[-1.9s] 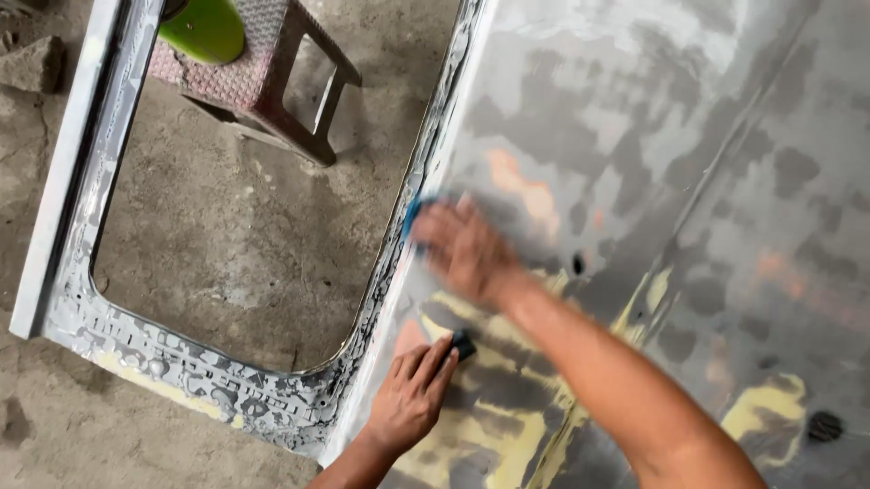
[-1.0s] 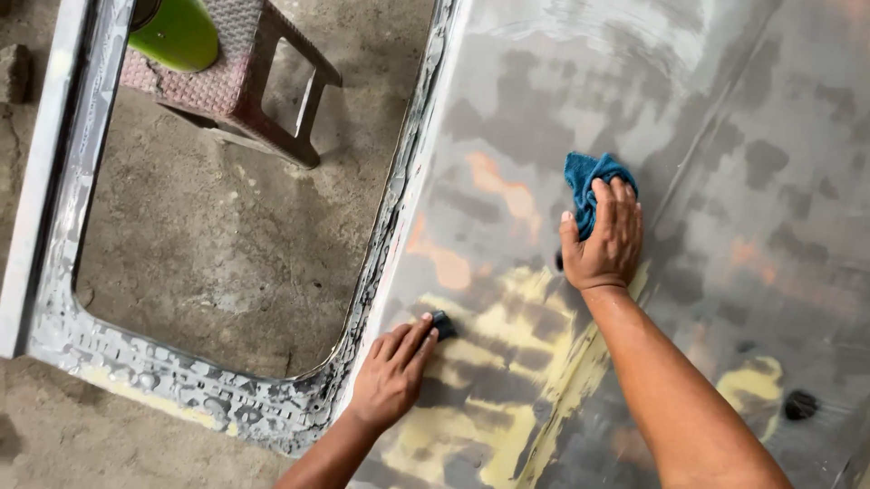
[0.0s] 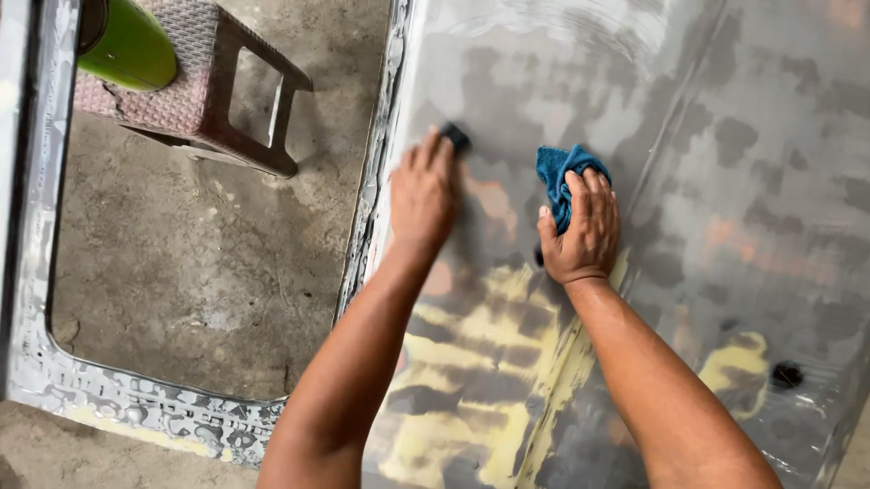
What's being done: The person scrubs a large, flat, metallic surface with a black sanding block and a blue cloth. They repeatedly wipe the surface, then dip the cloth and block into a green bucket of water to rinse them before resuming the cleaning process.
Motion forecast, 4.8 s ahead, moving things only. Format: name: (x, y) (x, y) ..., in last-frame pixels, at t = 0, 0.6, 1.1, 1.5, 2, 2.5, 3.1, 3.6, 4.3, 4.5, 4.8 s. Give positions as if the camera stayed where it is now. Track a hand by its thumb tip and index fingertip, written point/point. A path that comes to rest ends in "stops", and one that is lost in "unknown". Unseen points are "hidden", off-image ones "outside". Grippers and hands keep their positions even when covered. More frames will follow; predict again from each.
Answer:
black sanding block: (453, 140) (443, 176) (395, 123) (460, 328) (443, 329) (450, 373) (549, 292) (580, 276) (559, 139) (579, 308) (485, 155)
blue cloth: (568, 178) (568, 180) (566, 181) (529, 125) (389, 201) (508, 220) (660, 186) (674, 187) (669, 196) stops
left hand: (444, 185)/(450, 148) (422, 214)/(431, 175) (400, 160)/(394, 125) (439, 363)/(451, 328) (427, 366)/(432, 332) (428, 413)/(440, 378) (518, 322)/(542, 299) (546, 299)/(570, 281) (538, 177)/(552, 141) (545, 309)/(573, 289) (473, 192)/(478, 155)
right hand: (543, 211)/(571, 172) (544, 211)/(570, 173) (541, 213)/(567, 175) (486, 172)/(500, 116) (381, 240)/(380, 230) (511, 261)/(495, 240) (622, 209)/(659, 178) (628, 210)/(665, 175) (626, 218)/(661, 186) (627, 219)/(662, 186) (621, 224)/(658, 191)

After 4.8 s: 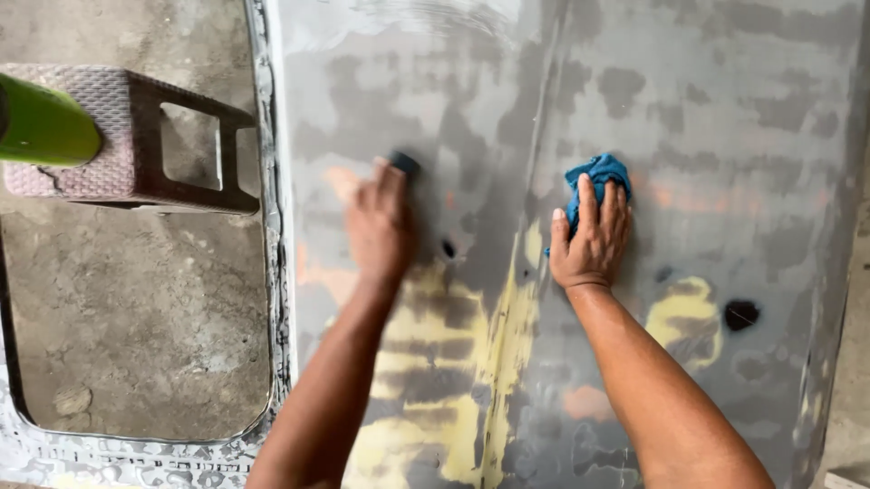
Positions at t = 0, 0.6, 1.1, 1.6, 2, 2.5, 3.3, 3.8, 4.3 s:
black sanding block: (402, 167) (347, 158) (435, 210) (484, 209) (362, 190) (380, 234) (376, 317) (362, 329) (317, 159)
blue cloth: (597, 183) (599, 192) (605, 197) (600, 199) (604, 200) (601, 195) (565, 166) (314, 250) (575, 120)
left hand: (399, 205)/(394, 169) (348, 194)/(342, 157) (420, 257)/(427, 221) (464, 252)/(476, 213) (364, 233)/(359, 200) (375, 279)/(376, 249) (366, 356)/(369, 324) (356, 364)/(354, 337) (321, 198)/(310, 165)
right hand: (553, 214)/(583, 176) (559, 218)/(589, 182) (561, 223)/(593, 187) (560, 223)/(592, 188) (562, 225)/(593, 189) (562, 225)/(593, 189) (527, 196)/(552, 154) (328, 285)/(305, 260) (546, 149)/(578, 114)

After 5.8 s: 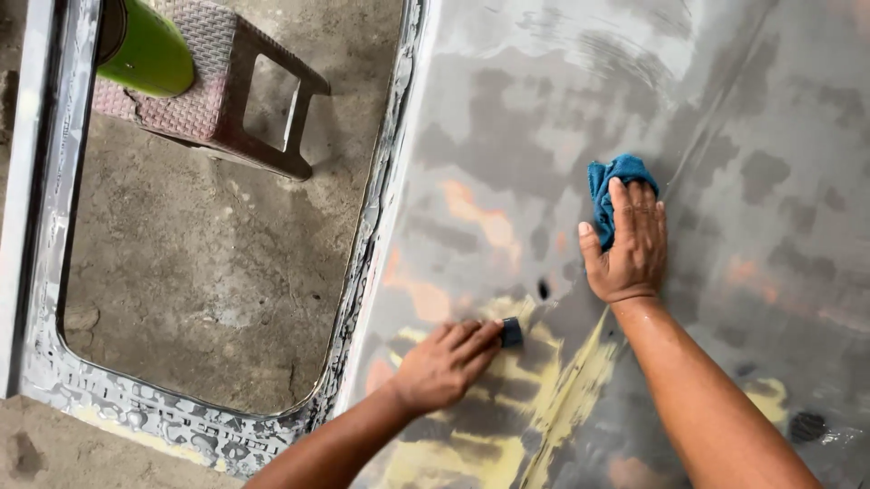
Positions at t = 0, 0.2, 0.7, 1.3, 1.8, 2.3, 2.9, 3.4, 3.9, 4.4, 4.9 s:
black sanding block: (507, 333) (455, 147) (498, 255) (475, 139) (535, 154) (523, 226) (453, 366) (392, 380) (423, 234) (440, 230) (481, 260)
blue cloth: (618, 190) (618, 189) (623, 178) (615, 181) (617, 184) (616, 182) (619, 153) (409, 327) (587, 224) stops
left hand: (468, 343)/(493, 321) (441, 183)/(446, 154) (468, 282)/(482, 266) (461, 177)/(463, 144) (508, 188)/(521, 151) (490, 262)/(507, 241) (429, 404)/(440, 378) (375, 415)/(382, 387) (407, 270)/(414, 240) (422, 265)/(431, 234) (451, 287)/(465, 261)
right hand: (583, 225)/(617, 178) (581, 224)/(616, 178) (585, 217)/(619, 170) (581, 219)/(614, 172) (588, 217)/(618, 173) (585, 218)/(615, 174) (564, 192)/(609, 138) (417, 366)/(399, 337) (565, 247)/(588, 212) stops

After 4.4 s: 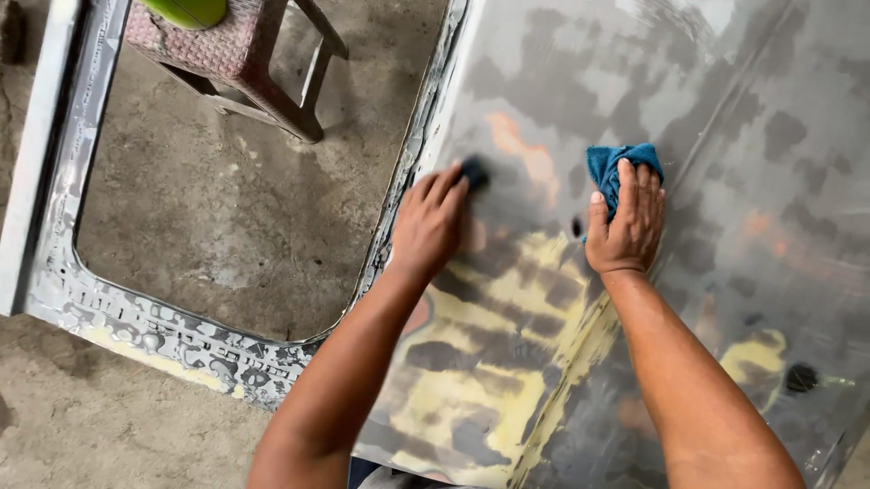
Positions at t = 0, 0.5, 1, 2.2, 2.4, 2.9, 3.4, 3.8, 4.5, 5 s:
black sanding block: (472, 174) (508, 209) (543, 315) (447, 283) (508, 320) (574, 291) (603, 208) (624, 189) (511, 106) (536, 169)
blue cloth: (623, 173) (623, 174) (624, 172) (554, 294) (619, 243) (653, 184) (653, 177) (689, 178) (663, 179) (640, 187)
left hand: (450, 210)/(462, 178) (477, 235)/(493, 209) (511, 331)/(525, 325) (430, 306)/(439, 283) (471, 342)/(495, 318) (535, 292)/(560, 284) (568, 227)/(593, 214) (582, 213)/(614, 196) (499, 149)/(511, 113) (522, 212)/(534, 181)
right hand: (594, 196)/(625, 160) (595, 197)/(625, 162) (598, 195)/(628, 162) (548, 323)/(556, 293) (586, 257)/(621, 232) (624, 201)/(663, 172) (631, 199)/(663, 169) (658, 192)/(703, 175) (624, 206)/(658, 174) (610, 214)/(640, 182)

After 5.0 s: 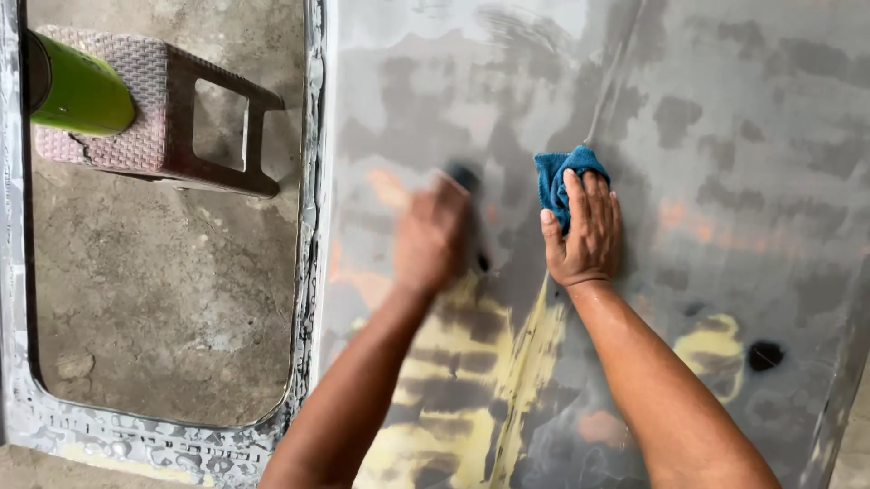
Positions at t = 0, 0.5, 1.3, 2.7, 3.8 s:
black sanding block: (461, 179) (488, 213) (364, 178) (396, 351) (615, 481)
blue cloth: (570, 178) (571, 180) (570, 186) (475, 332) outside
left hand: (457, 225)/(461, 192) (473, 252)/(486, 222) (367, 211)/(364, 185) (393, 382)/(395, 355) (607, 468)/(607, 445)
right hand: (545, 211)/(570, 173) (550, 211)/(575, 173) (550, 215)/(579, 175) (467, 349)/(458, 323) (637, 484)/(630, 467)

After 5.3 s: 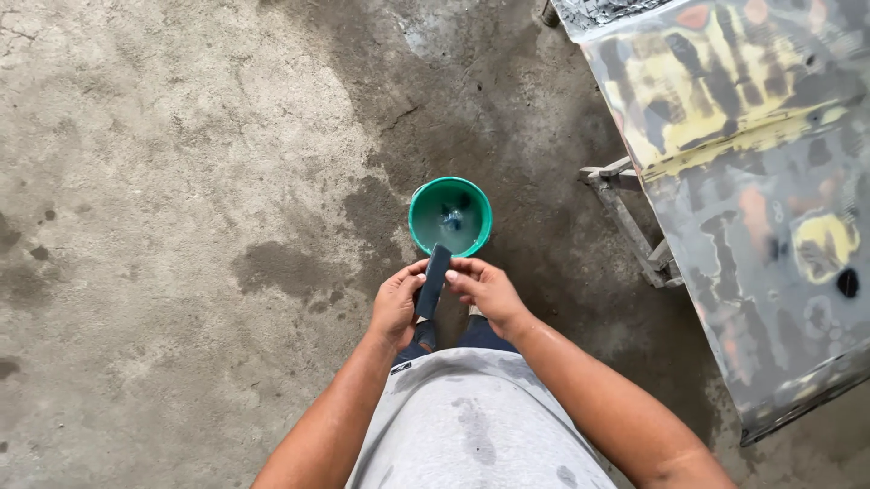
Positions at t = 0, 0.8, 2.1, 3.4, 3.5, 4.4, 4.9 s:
black sanding block: (434, 281) (473, 269) (478, 276) (461, 256) (459, 254) (445, 240) hidden
blue cloth: (453, 215) (453, 215) (453, 215) hidden hidden (442, 243) (438, 230)
left hand: (423, 276)/(434, 263) (460, 288)/(456, 260) (469, 291)/(467, 281) (437, 253)/(431, 233) (440, 251)/(437, 231) (451, 246)/(443, 242) (447, 223)/(440, 217)
right hand: (453, 276)/(447, 268) (479, 276)/(483, 263) (484, 292)/(482, 273) (466, 248)/(458, 246) (464, 247)/(456, 245) (449, 236)/(442, 237) (448, 231)/(439, 230)

